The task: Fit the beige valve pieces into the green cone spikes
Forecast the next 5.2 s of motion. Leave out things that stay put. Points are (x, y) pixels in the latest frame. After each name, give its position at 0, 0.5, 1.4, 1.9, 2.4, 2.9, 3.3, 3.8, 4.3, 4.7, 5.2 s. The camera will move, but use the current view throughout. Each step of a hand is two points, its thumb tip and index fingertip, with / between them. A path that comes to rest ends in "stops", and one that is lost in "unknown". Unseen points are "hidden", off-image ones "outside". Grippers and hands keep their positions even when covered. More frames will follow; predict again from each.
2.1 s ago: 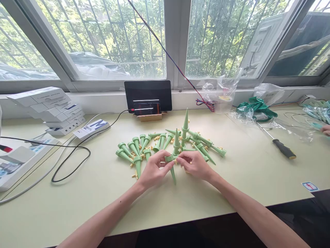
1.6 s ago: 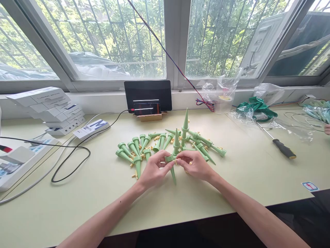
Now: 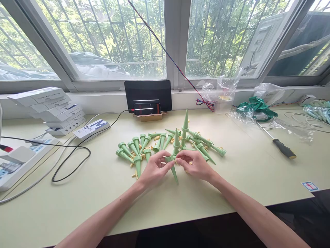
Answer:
right hand: (176, 160)/(177, 163) (177, 158)/(179, 165) (177, 157)/(179, 164) (176, 162)/(177, 161) (177, 160)/(179, 165) (177, 158)/(183, 168) (176, 161)/(178, 162) (177, 160)/(180, 164) (178, 157)/(182, 168) (177, 161)/(176, 160) (177, 159)/(179, 166)

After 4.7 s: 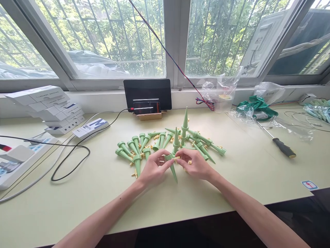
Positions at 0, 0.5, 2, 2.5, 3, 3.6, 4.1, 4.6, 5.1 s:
right hand: (176, 160)/(176, 159) (177, 158)/(179, 165) (177, 158)/(181, 165) (176, 159)/(177, 159) (176, 158)/(177, 160) (178, 158)/(181, 165) (178, 156)/(182, 167) (176, 158)/(177, 159) (178, 159)/(179, 162)

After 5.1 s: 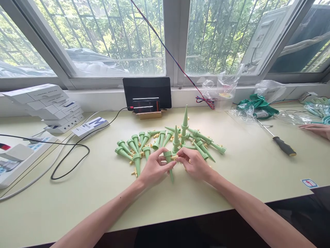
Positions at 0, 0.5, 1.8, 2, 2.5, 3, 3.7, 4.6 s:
green cone spike: (170, 164) (170, 165) (170, 167) (170, 167) (170, 166) (170, 166) (169, 160) (183, 172)
left hand: (176, 162)/(171, 157) (177, 164)/(171, 157) (178, 164)/(172, 158) (178, 164)/(172, 158) (178, 164)/(173, 158) (176, 160)/(173, 156) (171, 151)/(171, 160) (177, 163)/(168, 174)
right hand: (177, 158)/(178, 160) (177, 158)/(179, 162) (177, 157)/(184, 165) (177, 158)/(185, 166) (177, 157)/(184, 166) (177, 155)/(183, 164) (180, 151)/(182, 162) (187, 173)/(186, 172)

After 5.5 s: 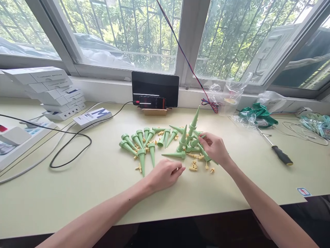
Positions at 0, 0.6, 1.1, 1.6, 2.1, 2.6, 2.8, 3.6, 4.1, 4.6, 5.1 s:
green cone spike: (176, 155) (176, 155) (176, 155) (176, 155) (177, 155) (179, 160) (179, 160) (170, 154) (172, 155) (173, 159) (168, 154)
left hand: (184, 169)/(173, 176) (183, 168)/(173, 175) (178, 162)/(171, 170) (174, 156)/(167, 165) (174, 155)/(172, 155) (175, 160)/(175, 161) (174, 159)/(174, 162) (177, 158)/(176, 149) (176, 158)/(178, 150) (178, 157)/(179, 150) (171, 145)/(173, 142)
right hand: (198, 138)/(198, 140) (196, 137)/(196, 141) (201, 136)/(202, 138) (189, 154)/(187, 150) (189, 154)/(187, 151) (188, 155)/(186, 150) (190, 152)/(188, 149) (193, 155)/(200, 163) (191, 156)/(200, 163) (191, 156)/(198, 163) (186, 159)/(188, 163)

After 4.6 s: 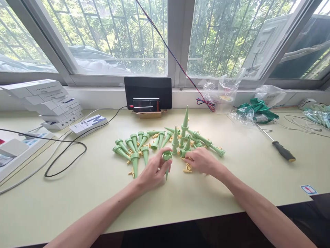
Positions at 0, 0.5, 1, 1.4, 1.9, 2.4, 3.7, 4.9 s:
green cone spike: (167, 162) (161, 158) (165, 165) (166, 166) (168, 164) (165, 157) (166, 152) (169, 157)
beige valve piece: (185, 160) (178, 161) (175, 158) (174, 160) (174, 157) (172, 155) (171, 149) (174, 153)
left hand: (171, 160)/(172, 152) (162, 148)/(166, 145) (169, 153)/(172, 151) (170, 155)/(173, 153) (170, 154)/(172, 151) (165, 147)/(169, 148) (164, 141)/(169, 145) (171, 148)/(173, 146)
right hand: (186, 158)/(194, 165) (180, 162)/(182, 166) (177, 162)/(177, 163) (175, 164)/(176, 165) (176, 159)/(176, 161) (174, 156)/(172, 159) (174, 151)/(172, 152) (176, 152)/(177, 155)

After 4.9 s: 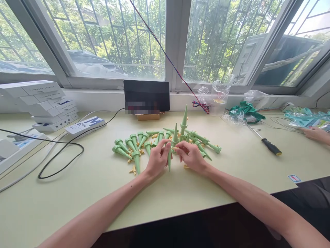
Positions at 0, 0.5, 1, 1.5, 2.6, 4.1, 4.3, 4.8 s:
right hand: (176, 149)/(177, 152) (177, 148)/(179, 154) (176, 149)/(176, 152) (174, 151)/(178, 150) (176, 149)/(178, 152) (178, 148)/(182, 158) (175, 151)/(178, 151) (174, 152)/(179, 151)

